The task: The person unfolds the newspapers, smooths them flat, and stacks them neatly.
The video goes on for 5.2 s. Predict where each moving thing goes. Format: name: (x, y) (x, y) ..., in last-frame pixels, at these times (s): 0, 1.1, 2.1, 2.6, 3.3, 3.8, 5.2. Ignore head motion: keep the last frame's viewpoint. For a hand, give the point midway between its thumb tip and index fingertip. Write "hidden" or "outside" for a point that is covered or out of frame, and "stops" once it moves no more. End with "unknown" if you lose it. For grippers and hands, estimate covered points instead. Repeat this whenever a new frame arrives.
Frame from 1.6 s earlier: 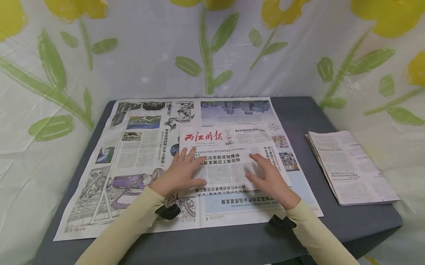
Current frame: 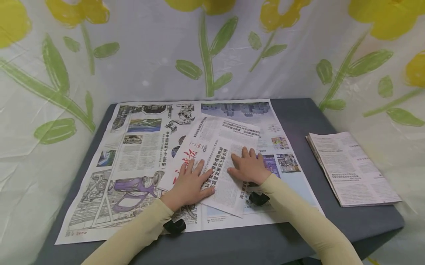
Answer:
newspaper with red masthead and flower photos: (216, 160) (212, 158) (214, 158) (214, 160) (238, 153) (225, 155) (227, 154)
left hand: (210, 179) (169, 163) (169, 163) (171, 163) (172, 165) (158, 167) (192, 155)
right hand: (226, 161) (218, 156) (181, 179) (219, 146) (290, 139) (298, 161) (232, 179)

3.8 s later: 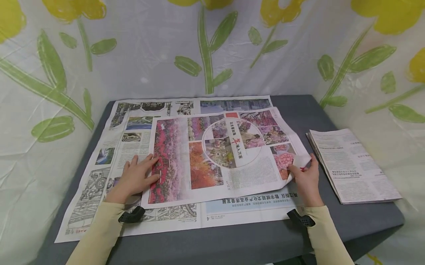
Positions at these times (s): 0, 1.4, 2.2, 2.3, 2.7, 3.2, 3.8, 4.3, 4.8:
newspaper with red masthead and flower photos: (224, 152) (226, 151) (223, 151) (221, 150) (208, 153) (203, 157) (214, 151) stops
left hand: (157, 165) (191, 153) (188, 153) (187, 154) (183, 164) (195, 179) (208, 178) (172, 158) (164, 160)
right hand: (298, 158) (231, 177) (229, 175) (228, 173) (227, 162) (225, 148) (229, 140) (229, 139) (203, 155)

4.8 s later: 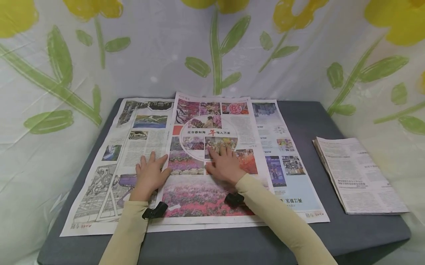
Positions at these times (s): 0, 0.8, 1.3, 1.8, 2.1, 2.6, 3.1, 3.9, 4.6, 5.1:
newspaper with red masthead and flower photos: (216, 153) (216, 154) (216, 154) (216, 154) (216, 155) (218, 154) (224, 155) (232, 155) (236, 154) (233, 156)
left hand: (165, 160) (164, 157) (162, 155) (161, 157) (165, 160) (169, 162) (168, 163) (139, 168) stops
right hand: (204, 156) (171, 182) (174, 177) (178, 171) (182, 172) (190, 157) (232, 129) (300, 138) (309, 165) unknown

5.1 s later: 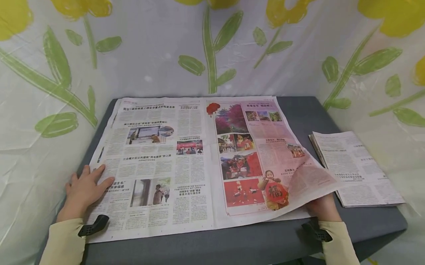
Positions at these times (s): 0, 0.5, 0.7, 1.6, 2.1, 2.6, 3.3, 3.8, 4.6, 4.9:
left hand: (105, 170) (105, 170) (104, 170) (105, 169) (105, 170) (105, 171) (136, 167) stops

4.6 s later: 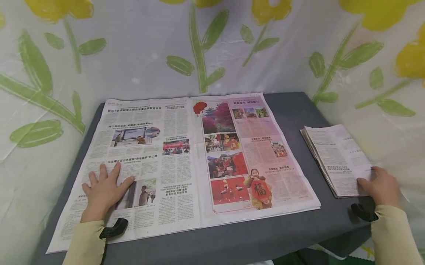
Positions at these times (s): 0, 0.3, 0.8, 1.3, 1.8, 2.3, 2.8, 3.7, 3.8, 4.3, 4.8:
newspaper with red headline and assembly hall photo: (341, 158) (341, 159) (340, 159) (350, 137) (294, 131) (228, 140) (210, 156) stops
right hand: (364, 173) (370, 175) (367, 173) (376, 153) (322, 142) (256, 145) (228, 168) (187, 179) (187, 179) (189, 176) (194, 170)

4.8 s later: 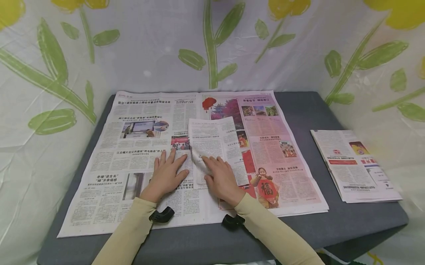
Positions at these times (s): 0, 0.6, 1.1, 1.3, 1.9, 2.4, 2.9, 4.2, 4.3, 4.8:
newspaper with red headline and assembly hall photo: (215, 152) (214, 150) (216, 150) (221, 149) (242, 150) (243, 151) (244, 152) (244, 152) (243, 154) (237, 159)
right hand: (201, 165) (204, 160) (219, 148) (238, 141) (280, 151) (286, 156) (307, 148) (217, 161) unknown

